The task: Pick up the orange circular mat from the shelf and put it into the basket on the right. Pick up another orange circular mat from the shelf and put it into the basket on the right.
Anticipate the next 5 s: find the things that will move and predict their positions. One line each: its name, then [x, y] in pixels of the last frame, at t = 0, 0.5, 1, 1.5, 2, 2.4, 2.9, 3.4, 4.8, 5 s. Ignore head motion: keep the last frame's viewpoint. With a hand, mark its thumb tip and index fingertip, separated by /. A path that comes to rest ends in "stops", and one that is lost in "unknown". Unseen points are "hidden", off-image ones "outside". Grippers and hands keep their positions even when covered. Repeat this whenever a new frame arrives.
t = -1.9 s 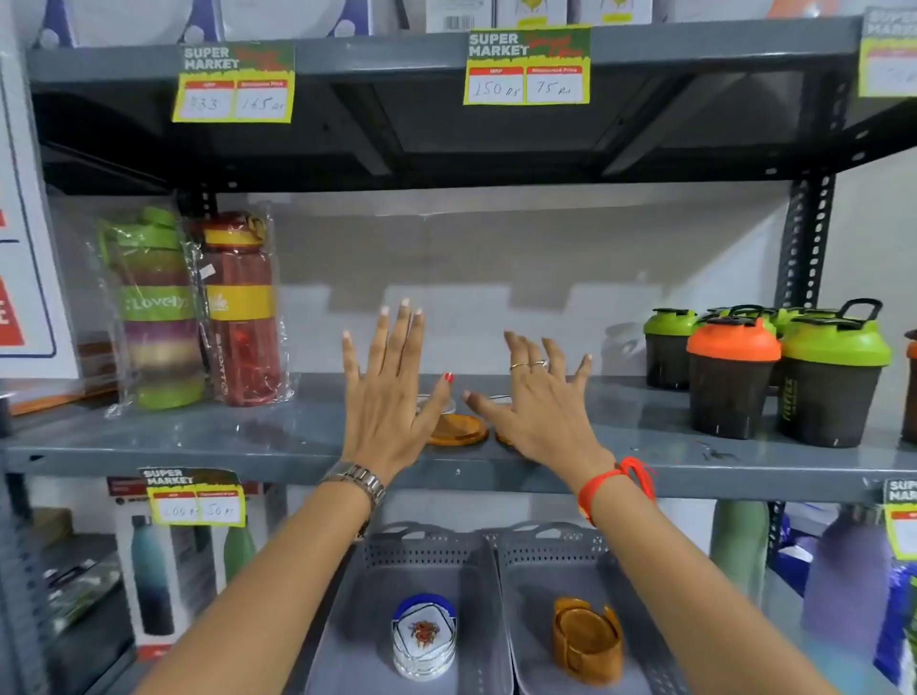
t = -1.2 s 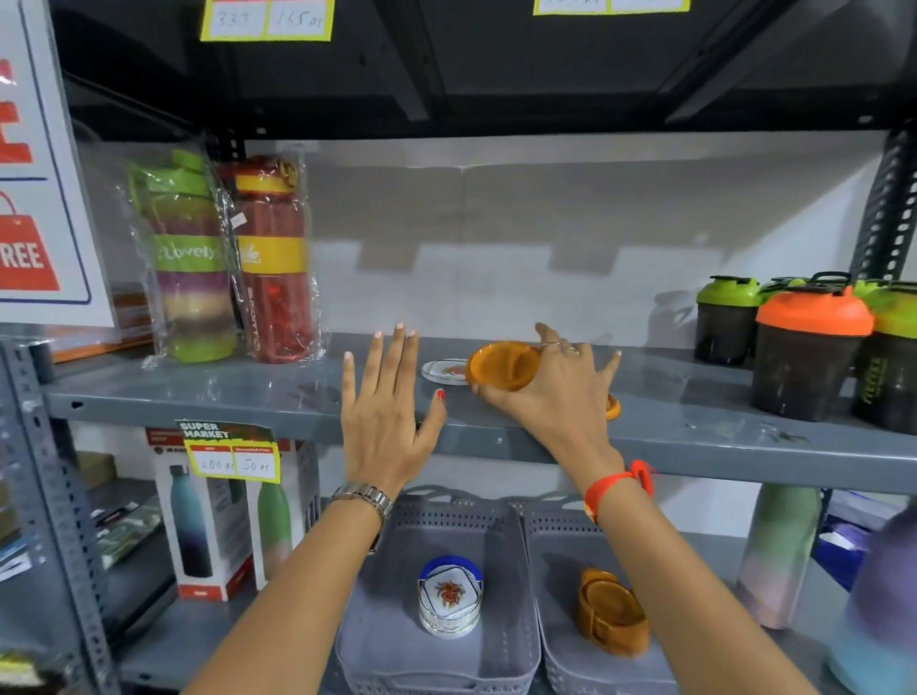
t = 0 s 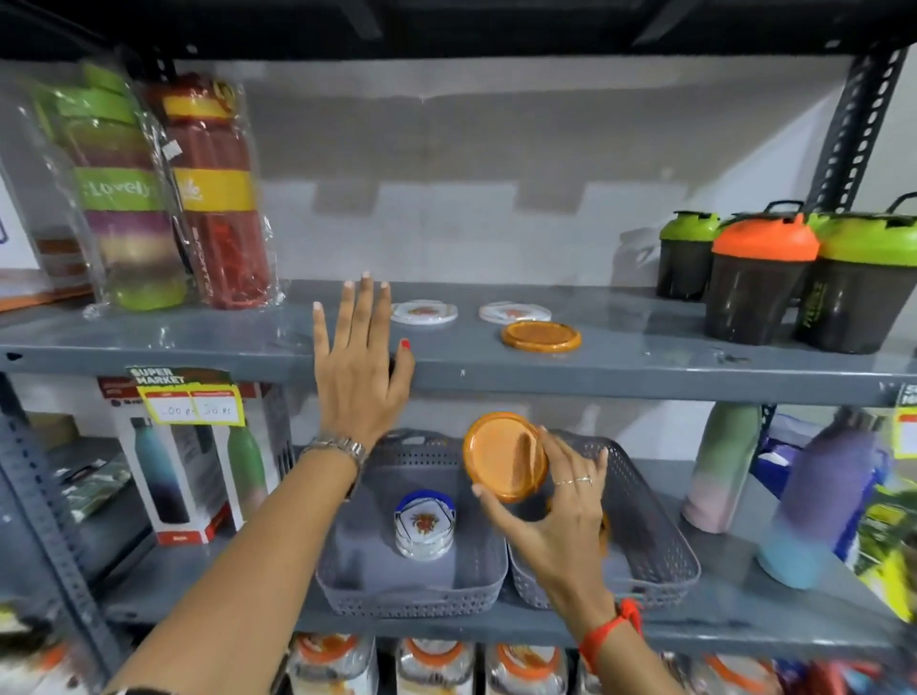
orange circular mat: [504, 456] [568, 510] [565, 512] [571, 514] [583, 519] [583, 519] [583, 519] hidden hidden hidden
orange circular mat: [540, 335] [540, 335] [540, 335] [540, 335] [531, 331] [533, 272] [532, 221] [514, 486] [566, 508] [566, 508]
right hand: [479, 487]/[531, 433] [555, 511]/[589, 504] [552, 499]/[579, 511] [562, 400]/[565, 395] [512, 326]/[570, 313] [492, 294]/[573, 234] [480, 267]/[592, 171] [490, 523]/[531, 462] [570, 439]/[566, 421] [571, 362]/[563, 348]

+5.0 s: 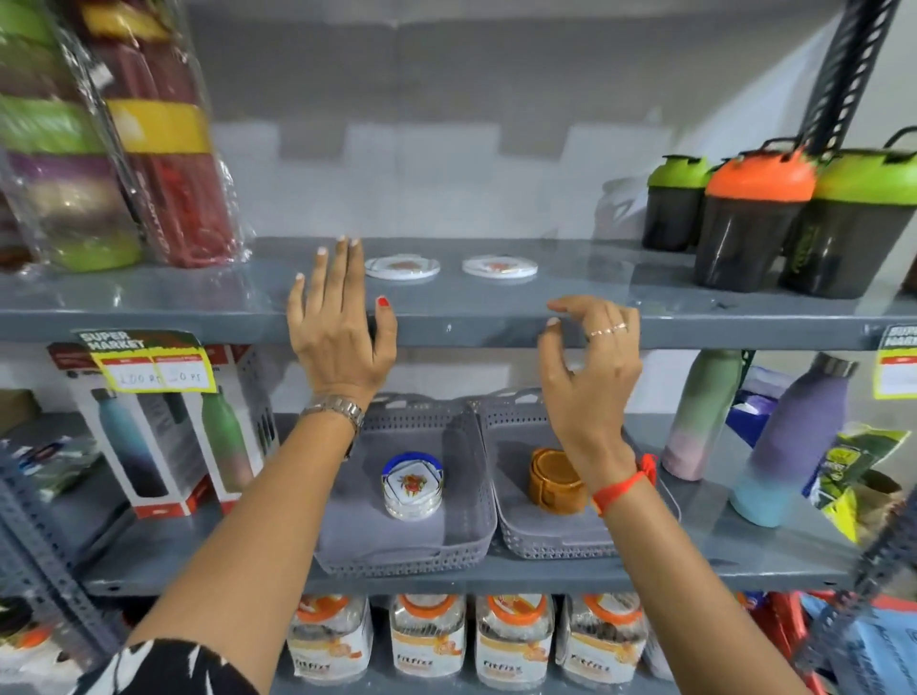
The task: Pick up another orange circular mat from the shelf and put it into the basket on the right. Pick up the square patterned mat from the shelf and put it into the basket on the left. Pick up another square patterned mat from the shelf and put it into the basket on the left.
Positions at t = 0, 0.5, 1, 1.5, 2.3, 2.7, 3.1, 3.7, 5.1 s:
white square-patterned floral mat: [500, 267] [491, 267] [493, 235] [538, 160] [421, 495] [407, 488] [406, 479] [404, 469] [404, 469]
white square-patterned floral mat: [401, 267] [401, 267] [401, 267] [401, 267] [401, 267] [401, 267] [401, 267] [401, 267] [418, 199]
left hand: [375, 291]/[347, 241] [376, 296]/[352, 246] [376, 296]/[354, 248] [377, 296]/[355, 252] [375, 297]/[361, 256] stops
right hand: [563, 319]/[554, 305] [479, 274]/[524, 251] [470, 249]/[526, 219] [493, 225]/[607, 153] [397, 513]/[436, 488] [381, 499]/[418, 502] [389, 496]/[431, 459] [478, 396]/[490, 391] [386, 222]/[453, 168]

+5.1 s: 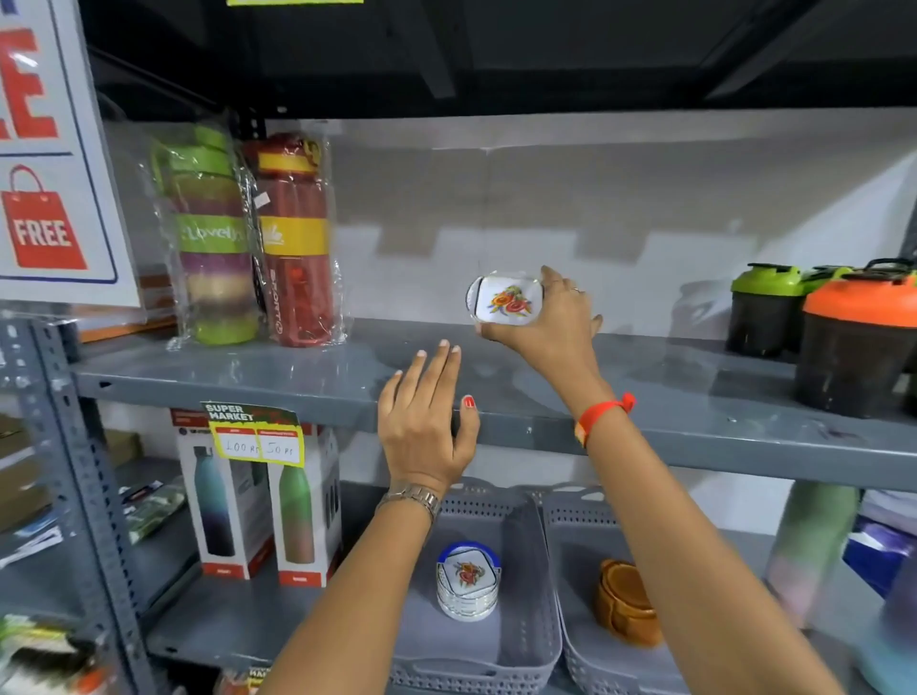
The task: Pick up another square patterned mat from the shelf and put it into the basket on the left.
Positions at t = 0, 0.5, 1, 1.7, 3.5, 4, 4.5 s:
white square-patterned floral mat: [506, 301] [623, 250] [626, 294] [465, 588] [471, 569] stops
left hand: [464, 389]/[453, 349] [464, 384]/[449, 337] [461, 381]/[440, 342] [461, 390]/[436, 339] [464, 391]/[440, 341] stops
right hand: [475, 321]/[539, 273] [554, 306]/[684, 216] [536, 363]/[658, 261] [439, 603]/[488, 580] [474, 537]/[516, 498] unknown

